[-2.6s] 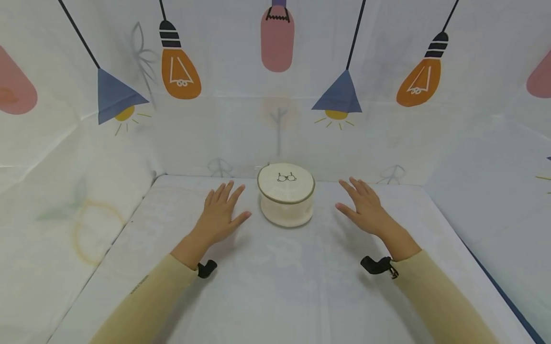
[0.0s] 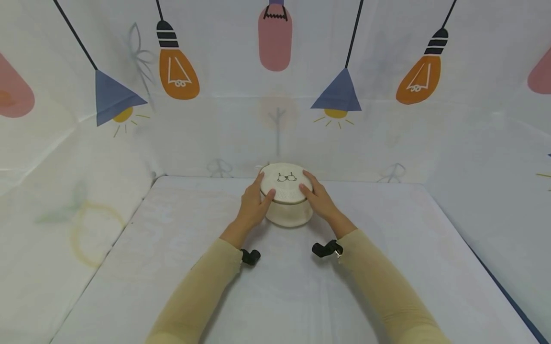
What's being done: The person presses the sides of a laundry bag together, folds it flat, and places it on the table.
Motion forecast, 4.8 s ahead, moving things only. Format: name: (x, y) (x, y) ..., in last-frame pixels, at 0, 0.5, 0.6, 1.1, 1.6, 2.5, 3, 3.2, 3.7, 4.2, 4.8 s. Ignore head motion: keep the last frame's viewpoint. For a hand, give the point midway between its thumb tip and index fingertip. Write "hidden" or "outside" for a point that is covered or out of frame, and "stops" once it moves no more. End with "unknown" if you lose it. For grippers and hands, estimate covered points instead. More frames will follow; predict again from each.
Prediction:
left hand: (268, 181) (270, 181) (270, 181) (271, 181) (271, 182) (274, 187) (273, 188) (274, 189) stops
right hand: (303, 176) (302, 177) (303, 177) (303, 177) (302, 180) (303, 183) (301, 184) (302, 184) (304, 185) (306, 185) (301, 189)

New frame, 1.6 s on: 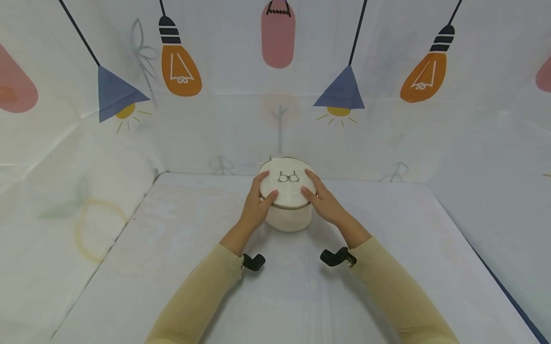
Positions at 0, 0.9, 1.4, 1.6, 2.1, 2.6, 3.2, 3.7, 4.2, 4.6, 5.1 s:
round cream mesh laundry bag: (288, 194) (289, 197) (288, 197) (288, 197) (290, 198) (291, 198) (288, 198) (287, 200) (289, 203) stops
left hand: (273, 180) (276, 185) (274, 186) (276, 188) (278, 190) (281, 194) (278, 191) (276, 193) stops
right hand: (304, 178) (305, 182) (303, 182) (304, 182) (306, 183) (308, 183) (303, 187) (302, 188) (306, 185) (305, 184) (302, 189)

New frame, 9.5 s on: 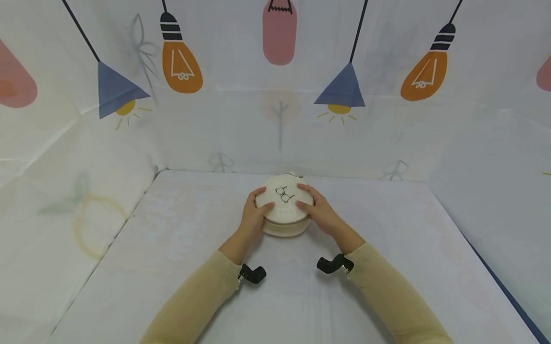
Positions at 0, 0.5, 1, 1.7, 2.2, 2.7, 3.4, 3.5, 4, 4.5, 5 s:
left hand: (270, 196) (272, 197) (274, 197) (274, 198) (274, 199) (276, 199) (273, 201) (273, 201) (272, 204) stops
right hand: (297, 194) (299, 196) (302, 195) (303, 195) (306, 195) (307, 197) (305, 198) (304, 198) (305, 199) (305, 201) (303, 206)

